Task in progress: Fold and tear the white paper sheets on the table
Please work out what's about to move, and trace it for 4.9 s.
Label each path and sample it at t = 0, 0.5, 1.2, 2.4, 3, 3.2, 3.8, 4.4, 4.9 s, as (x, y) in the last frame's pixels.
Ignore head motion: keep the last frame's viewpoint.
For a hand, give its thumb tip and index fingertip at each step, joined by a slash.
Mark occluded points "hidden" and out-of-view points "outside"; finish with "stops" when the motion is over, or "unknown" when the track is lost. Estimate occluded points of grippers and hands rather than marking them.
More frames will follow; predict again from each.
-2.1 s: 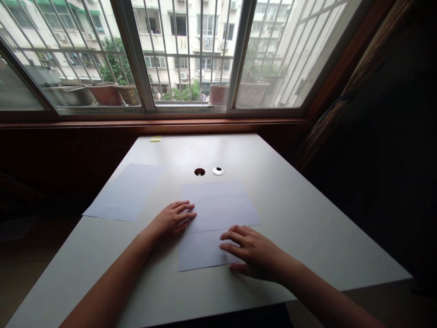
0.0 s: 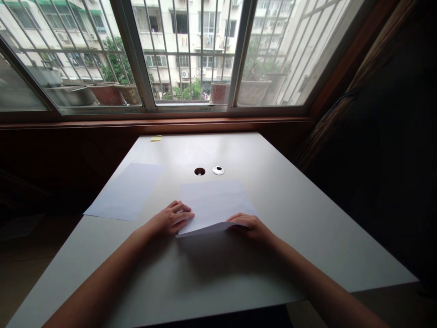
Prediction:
white paper sheet (folded): (208, 228) (208, 242) (208, 240) (209, 239) (209, 215) (209, 213) (208, 219) (210, 235) (208, 218)
left hand: (186, 221)/(195, 216) (182, 224)/(193, 223) (197, 200)/(200, 194) (206, 204)/(203, 182) (204, 203)/(203, 182) (203, 202)/(203, 183) (205, 207)/(203, 182) stops
right hand: (233, 229)/(227, 229) (235, 237)/(228, 234) (235, 239)/(227, 234) (236, 243)/(227, 233) (228, 216)/(229, 211) (227, 214)/(232, 197) (228, 219)/(226, 207) (221, 257)/(205, 250) (219, 247)/(205, 231)

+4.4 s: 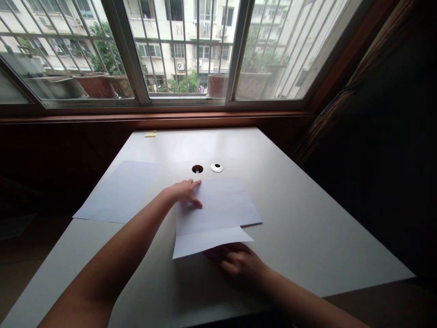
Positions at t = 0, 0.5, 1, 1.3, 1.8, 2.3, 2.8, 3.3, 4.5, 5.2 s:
white paper sheet (folded): (210, 239) (207, 221) (206, 217) (206, 219) (206, 218) (207, 218) (207, 219) (210, 215) (205, 221) (207, 220)
right hand: (221, 262)/(205, 256) (219, 253)/(204, 237) (213, 251)/(205, 226) (210, 251)/(204, 224) (205, 256)/(195, 231) (202, 256)/(192, 230) (199, 258)/(187, 234) (192, 260)/(180, 236) (212, 243)/(206, 219) (218, 241)/(212, 217)

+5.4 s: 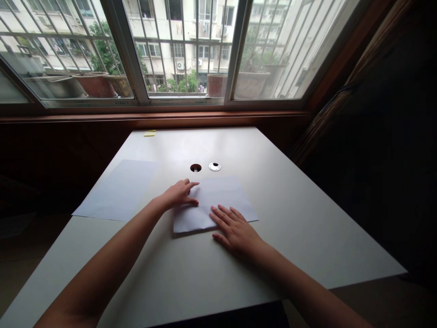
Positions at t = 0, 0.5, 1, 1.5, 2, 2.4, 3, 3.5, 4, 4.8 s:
white paper sheet (folded): (203, 218) (206, 217) (207, 216) (207, 214) (206, 210) (205, 210) (211, 212) stops
left hand: (199, 204)/(199, 185) (197, 233)/(203, 203) (194, 232)/(198, 200) (187, 215)/(190, 193) (184, 209)/(190, 193) (184, 209)/(190, 196) (195, 227)/(209, 224) (195, 228)/(210, 223) (197, 231)/(210, 224) (197, 238)/(210, 224)
right hand: (214, 236)/(209, 214) (218, 232)/(211, 213) (222, 223)/(218, 204) (228, 213)/(223, 196) (228, 210)/(223, 196) (227, 210)/(224, 196) (228, 210)/(223, 197) (227, 209)/(223, 197) (221, 234)/(209, 226) (222, 238)/(209, 228)

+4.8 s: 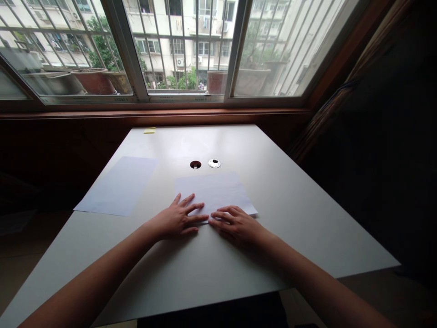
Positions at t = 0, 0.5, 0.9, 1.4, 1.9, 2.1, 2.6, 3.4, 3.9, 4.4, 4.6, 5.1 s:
right hand: (221, 232)/(208, 222) (220, 233)/(208, 222) (222, 233)/(210, 223) (240, 227)/(229, 220) (244, 223)/(233, 216) (236, 224)/(225, 215) (221, 236)/(210, 222) (237, 227)/(225, 220) (239, 219)/(229, 213) (222, 236)/(211, 224) stops

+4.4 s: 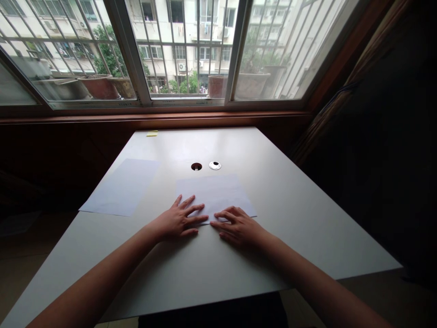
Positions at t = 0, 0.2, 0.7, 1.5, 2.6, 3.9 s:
white paper sheet (folded): (209, 209) (209, 208) (208, 209) (204, 211) (204, 213) (200, 206)
left hand: (197, 233)/(209, 218) (196, 232)/(207, 218) (201, 234)/(211, 225) (171, 237)/(183, 226) (168, 206)/(176, 196) (180, 221)/(187, 217)
right hand: (222, 236)/(212, 224) (222, 236)/(211, 223) (222, 234)/(211, 223) (222, 235)/(211, 223) (223, 234)/(212, 222) (217, 218)/(210, 216)

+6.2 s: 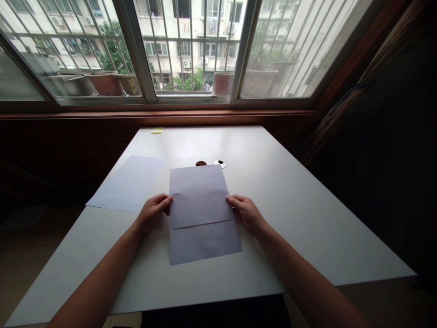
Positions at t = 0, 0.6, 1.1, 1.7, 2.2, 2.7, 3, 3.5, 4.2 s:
white paper sheet (folded): (203, 215) (202, 215) (202, 215) (204, 217) (241, 164) (201, 207) (201, 206) (196, 196) (191, 192)
white paper sheet: (199, 193) (199, 193) (198, 193) (200, 196) (246, 156) (209, 194) (210, 196) (208, 193) (253, 188)
left hand: (172, 199)/(172, 205) (171, 199)/(172, 205) (171, 201)/(171, 204) (170, 199)/(172, 202) (164, 195)/(166, 188) (164, 204)/(166, 197) (186, 223)/(195, 219) (175, 214)/(180, 210) (172, 211)/(179, 206)
right hand: (228, 198)/(224, 203) (228, 197)/(226, 202) (227, 199)/(225, 203) (229, 196)/(227, 201) (244, 178)/(241, 173) (214, 215)/(208, 214) (213, 219)/(206, 217) (232, 210)/(224, 207) (286, 193)/(284, 189)

